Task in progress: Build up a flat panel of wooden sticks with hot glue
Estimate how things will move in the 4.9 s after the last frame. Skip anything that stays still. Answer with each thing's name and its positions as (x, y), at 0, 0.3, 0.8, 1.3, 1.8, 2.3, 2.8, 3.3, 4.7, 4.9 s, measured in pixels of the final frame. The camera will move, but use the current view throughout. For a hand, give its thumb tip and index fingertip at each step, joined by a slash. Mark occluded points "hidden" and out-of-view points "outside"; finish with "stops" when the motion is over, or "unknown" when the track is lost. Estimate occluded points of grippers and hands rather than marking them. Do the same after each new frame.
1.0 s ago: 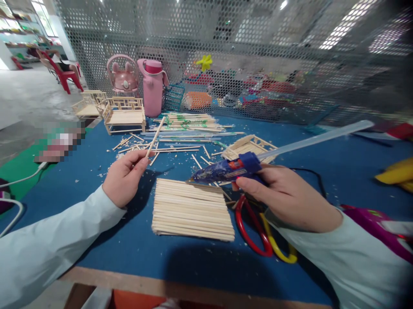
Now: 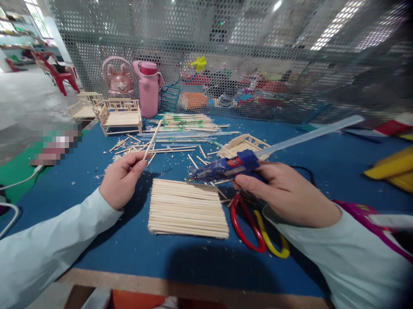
blue hot glue gun: (229, 167) (234, 163) (237, 165) (242, 163) (236, 165) (233, 167) (242, 154) (248, 146) (252, 147) (252, 147)
thin wooden stick: (152, 140) (155, 142) (155, 143) (158, 144) (165, 152) (165, 152) (175, 155) (183, 172) (181, 179) (181, 180)
left hand: (148, 159)/(151, 157) (153, 161)/(154, 160) (152, 162)/(153, 159) (153, 162)/(154, 160) (153, 167)/(159, 163) (153, 168)/(157, 163) (156, 172)/(154, 169) (159, 177)/(159, 176) (155, 170)/(155, 175) (155, 171)/(155, 177)
right hand: (232, 172)/(242, 189) (236, 170)/(232, 180) (239, 172)/(229, 178) (242, 167)/(251, 187) (240, 171)/(236, 183) (238, 173)/(230, 181) unknown

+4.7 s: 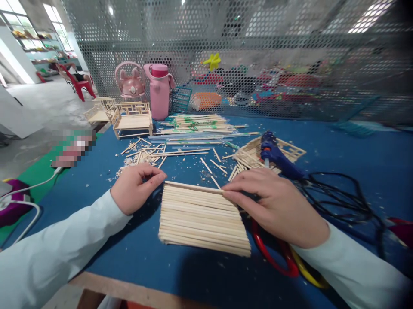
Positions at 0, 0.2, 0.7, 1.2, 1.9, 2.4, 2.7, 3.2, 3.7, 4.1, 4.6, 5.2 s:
thin wooden stick: (194, 187) (194, 188) (194, 188) (199, 189) (199, 190) (203, 189) stops
red and yellow scissors: (279, 253) (279, 253) (279, 253) (279, 253) (279, 253) (279, 253) (279, 253) (279, 253) (279, 253) (288, 211) (316, 210) (316, 210)
left hand: (166, 176)/(165, 180) (166, 176)/(166, 182) (165, 178)/(165, 183) (167, 181)/(164, 184) (166, 179)/(163, 183) (175, 193)/(167, 179) (179, 195)/(168, 175) (179, 192)/(169, 176) (177, 190)/(168, 175) (184, 192)/(171, 175) (157, 186)/(172, 173) (158, 187)/(173, 167)
right hand: (227, 190)/(223, 195) (225, 190)/(221, 195) (225, 189)/(221, 194) (237, 189)/(233, 194) (239, 189)/(232, 194) (248, 212)/(264, 218) (254, 225)/(266, 226) (271, 174)/(274, 177) (273, 198)/(291, 195) (277, 238)/(294, 236) (212, 239)/(204, 186) (238, 220)/(225, 170)

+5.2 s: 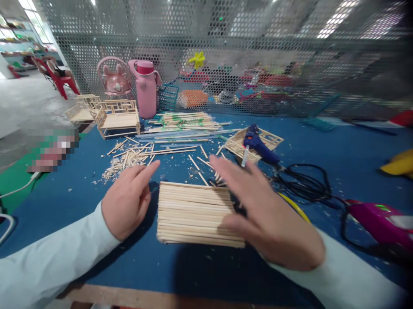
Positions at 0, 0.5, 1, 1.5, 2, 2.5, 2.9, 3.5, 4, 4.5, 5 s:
flat panel of wooden sticks: (197, 214) (197, 214) (197, 214) (192, 212) (179, 209) (194, 204) stops
wooden stick crosspiece: hidden hidden hidden hidden hidden hidden hidden hidden hidden (171, 145) (223, 188)
left hand: (145, 186)/(160, 165) (166, 182)/(156, 161) (159, 173)/(156, 157) (154, 156)/(166, 167) (153, 160)/(160, 173) (159, 167)/(171, 190) (130, 154)/(128, 151) (146, 145)/(145, 144) (147, 152)/(146, 157) (138, 145)/(142, 144) (169, 193)/(166, 193)
right hand: (220, 212)/(209, 165) (226, 186)/(224, 196) (240, 203)/(248, 204) (228, 232)/(226, 223) (235, 207)/(239, 207) (214, 200)/(197, 179) (223, 193)/(227, 196) (220, 197)/(222, 196) (221, 197)/(221, 196) (203, 230)/(219, 238) (224, 275)/(238, 280)

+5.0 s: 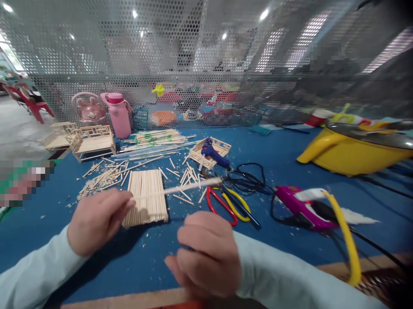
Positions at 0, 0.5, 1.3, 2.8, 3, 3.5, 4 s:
wooden stick crosspiece: (173, 190) (150, 206) (148, 218) (150, 212) (160, 223) (159, 259) (162, 238)
dark-handled cutting pliers: (236, 203) (236, 203) (236, 203) (236, 203) (236, 203) (236, 203) (224, 190)
left hand: (130, 199)/(130, 201) (113, 199)/(121, 198) (128, 225)/(120, 215) (124, 214)/(127, 201) (152, 227)/(155, 221) (153, 260)/(154, 268) (144, 258)/(155, 261)
right hand: (166, 252)/(180, 256) (180, 208)/(168, 206) (178, 208)/(168, 213) (173, 211)/(170, 212) (168, 226)/(164, 226) (166, 265)/(163, 256) (233, 197)/(235, 198)

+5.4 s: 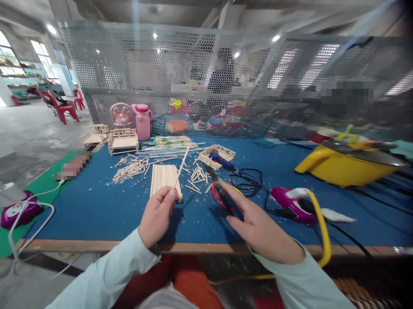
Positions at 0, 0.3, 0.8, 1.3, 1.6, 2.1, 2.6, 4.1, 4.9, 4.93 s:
wooden stick crosspiece: (178, 176) (186, 186) (184, 190) (185, 193) (178, 212) (183, 212) (168, 191) (168, 196) (170, 191) (171, 191)
dark-handled cutting pliers: (221, 191) (202, 205) (198, 206) (201, 205) (209, 191) (214, 179) stops
left hand: (177, 189)/(178, 203) (183, 195)/(185, 207) (185, 198)/(185, 211) (191, 200)/(182, 218) (177, 217)/(187, 224) (177, 212)/(185, 197) (153, 180)/(156, 179) (154, 197)/(154, 199) (159, 193)/(156, 196) (160, 192)/(156, 196)
right hand: (226, 215)/(212, 181) (227, 227)/(197, 195) (219, 227)/(192, 198) (218, 219)/(198, 191) (219, 202)/(212, 188) (198, 206)/(193, 192) (185, 191)/(181, 193) (183, 194)/(182, 198) (184, 189)/(183, 193) (184, 188)/(183, 192)

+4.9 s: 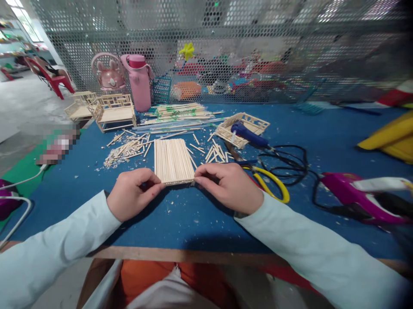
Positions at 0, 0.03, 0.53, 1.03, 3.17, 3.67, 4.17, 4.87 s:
blue hot glue gun: (248, 135) (248, 135) (248, 135) (248, 135) (271, 126) (234, 161) stops
wooden stick crosspiece: (177, 181) (178, 181) (179, 180) (175, 182) (136, 137) (150, 145) (153, 147) (154, 147)
left hand: (162, 184)/(158, 188) (162, 184)/(158, 187) (163, 184)/(158, 187) (161, 190)/(158, 182) (136, 139)/(134, 151) (148, 152)/(149, 159) (150, 154)/(151, 162) (151, 154)/(151, 162)
right hand: (197, 178)/(196, 183) (197, 177)/(196, 182) (200, 180)/(197, 179) (196, 177)/(196, 182) (264, 139)/(265, 153) (242, 171)/(236, 178) (241, 170)/(237, 176) (241, 170)/(240, 179)

